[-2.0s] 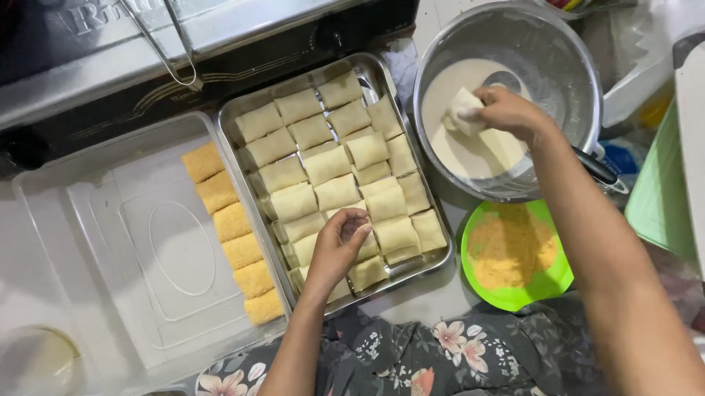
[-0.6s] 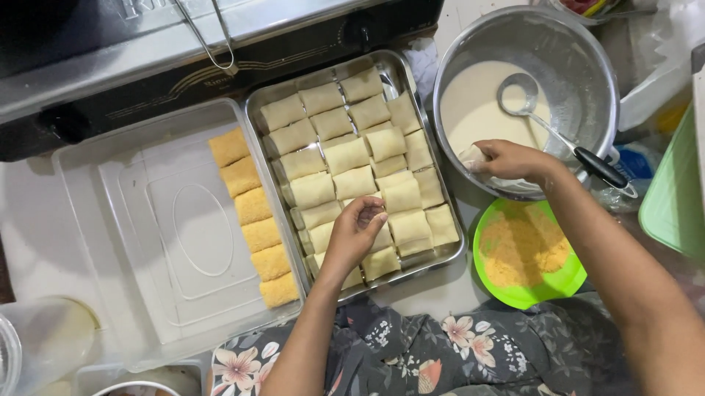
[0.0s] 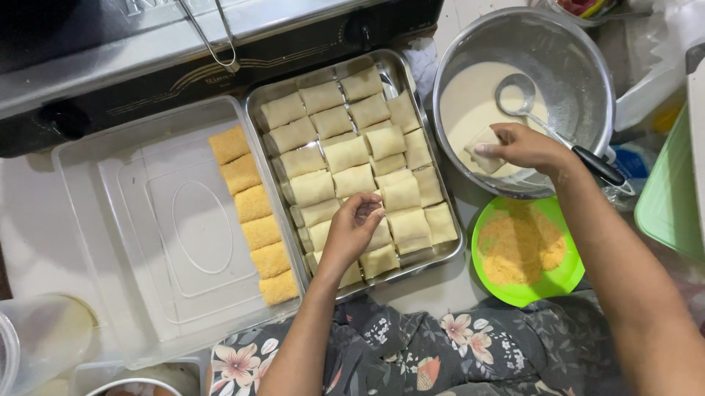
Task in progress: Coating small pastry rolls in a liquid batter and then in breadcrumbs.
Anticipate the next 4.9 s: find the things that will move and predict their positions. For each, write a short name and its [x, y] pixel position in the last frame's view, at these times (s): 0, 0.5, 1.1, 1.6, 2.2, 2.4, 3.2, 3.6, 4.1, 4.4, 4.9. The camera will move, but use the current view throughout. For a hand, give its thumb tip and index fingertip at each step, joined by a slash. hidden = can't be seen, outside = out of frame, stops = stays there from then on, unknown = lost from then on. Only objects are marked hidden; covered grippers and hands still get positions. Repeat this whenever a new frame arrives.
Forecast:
small pastry roll: [485, 152] [481, 158] [483, 168] [492, 173] [570, 163] [576, 163] [517, 157] [517, 152] [521, 141] [515, 146] [508, 139]
green plastic bowl of breadcrumbs: [529, 247] [529, 247] [529, 247] [529, 247] [518, 240] [513, 241] [432, 248] [417, 237] [417, 240] [420, 239] [423, 242]
left hand: [385, 214]/[382, 203] [383, 214]/[381, 202] [382, 214]/[380, 203] [407, 236]/[405, 223] [466, 260]/[455, 252] [456, 263]/[446, 248] [366, 269]/[357, 246] [358, 265]/[353, 255] [361, 267]/[356, 257] [363, 266]/[358, 257] [365, 266]/[362, 256]
right hand: [486, 150]/[484, 145] [482, 159]/[480, 154] [475, 174]/[475, 167] [469, 170]/[468, 161] [505, 136]/[494, 135] [506, 132]/[495, 133] [489, 126]/[486, 132] [495, 124]/[491, 127] [505, 114]/[494, 108] [499, 124]/[492, 120] [489, 123]/[495, 110]

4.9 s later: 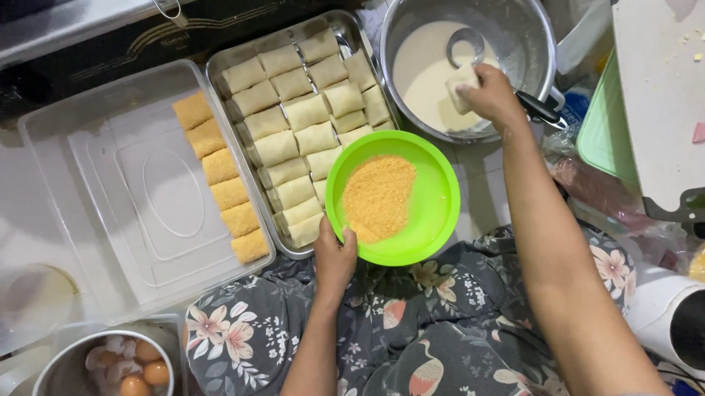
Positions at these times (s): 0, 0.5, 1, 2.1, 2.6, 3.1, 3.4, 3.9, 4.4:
small pastry roll: [463, 90] [432, 115] [464, 90] [448, 377] stops
green plastic bowl of breadcrumbs: [392, 198] [401, 204] [399, 202] [399, 193] [401, 218] [370, 275] [370, 277] [405, 301] [383, 276]
left hand: [344, 229]/[341, 221] [351, 233]/[348, 226] [352, 236]/[347, 225] [351, 229]/[347, 224] [342, 241]/[336, 213] [309, 268]/[308, 241] [311, 276]/[304, 262] [349, 267]/[362, 234] [315, 264]/[317, 216]
right hand: [460, 89]/[466, 76] [435, 123]/[431, 109] [471, 90]/[466, 82] [421, 156]/[424, 145] [467, 93]/[479, 86] [473, 112]/[468, 111] [479, 94]/[475, 82] [480, 156]/[469, 145] [524, 156]/[518, 147]

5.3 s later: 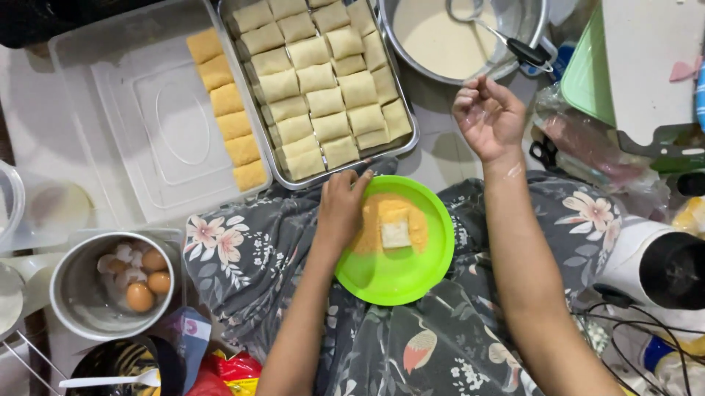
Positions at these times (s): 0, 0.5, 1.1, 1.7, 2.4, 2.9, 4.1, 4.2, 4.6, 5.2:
small pastry roll: [395, 232] [395, 232] [395, 232] [395, 232] [414, 224] [405, 226] [404, 212] [405, 212] [394, 206] [398, 207]
left hand: [354, 201]/[369, 176] [366, 224]/[368, 199] [365, 239]/[363, 208] [373, 221]/[374, 204] [396, 195]/[392, 190] [397, 232]/[379, 203] [405, 223]/[403, 188] [411, 226]/[402, 185] [391, 249]/[364, 207] [413, 221]/[409, 196]
right hand: [490, 82]/[482, 73] [496, 79]/[492, 72] [491, 56]/[471, 54] [499, 111]/[480, 99] [504, 120]/[493, 112] [502, 119]/[491, 110] stops

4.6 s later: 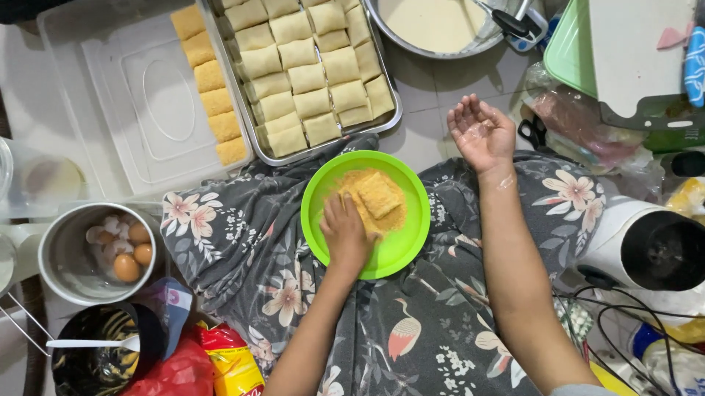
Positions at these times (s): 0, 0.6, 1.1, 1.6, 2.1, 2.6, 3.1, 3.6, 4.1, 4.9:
left hand: [375, 237]/[348, 195] [393, 209]/[389, 183] [379, 235]/[337, 194] [378, 219]/[381, 200] [388, 199]/[352, 183] [395, 214]/[372, 185] [378, 197]/[368, 177] [369, 185]/[371, 183] [392, 227]/[379, 204] [384, 205]/[376, 191]

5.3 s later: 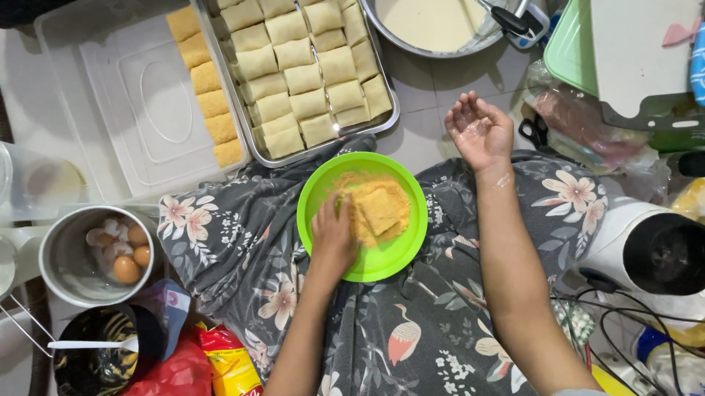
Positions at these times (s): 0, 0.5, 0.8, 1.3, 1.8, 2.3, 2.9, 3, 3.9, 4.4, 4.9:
small pastry roll: [379, 210] [379, 207] [380, 209] [380, 212] [380, 212] [387, 203] [383, 201] [379, 194] [379, 195] [380, 194] [391, 212]
left hand: [355, 240]/[350, 198] [378, 218]/[378, 203] [355, 226]/[359, 188] [372, 229]/[383, 200] [378, 230]/[374, 203] [391, 220]/[384, 193] [395, 217]/[368, 175] [385, 228]/[352, 180] [407, 221]/[394, 181] [388, 206]/[360, 181] [397, 225]/[389, 204]

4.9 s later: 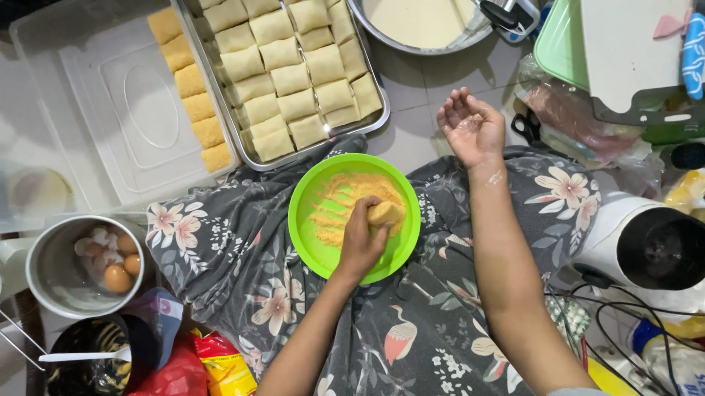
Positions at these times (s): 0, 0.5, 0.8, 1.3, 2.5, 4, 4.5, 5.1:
small pastry roll: [382, 213] [380, 215] [380, 205] [377, 205] [399, 216] [191, 151] [224, 163] [227, 170]
left hand: [389, 226]/[380, 205] [380, 231]/[376, 193] [386, 231]/[367, 186] [390, 206]/[379, 187] [406, 227]/[394, 207] [203, 158]/[178, 149] [222, 163]/[208, 160] [209, 166]/[207, 168]
right hand: [472, 98]/[465, 89] [470, 101]/[464, 92] [469, 100]/[464, 91] [469, 101]/[463, 92] [475, 77]/[461, 64] [435, 122]/[422, 113] [385, 100]/[373, 91] [397, 99]/[387, 91]

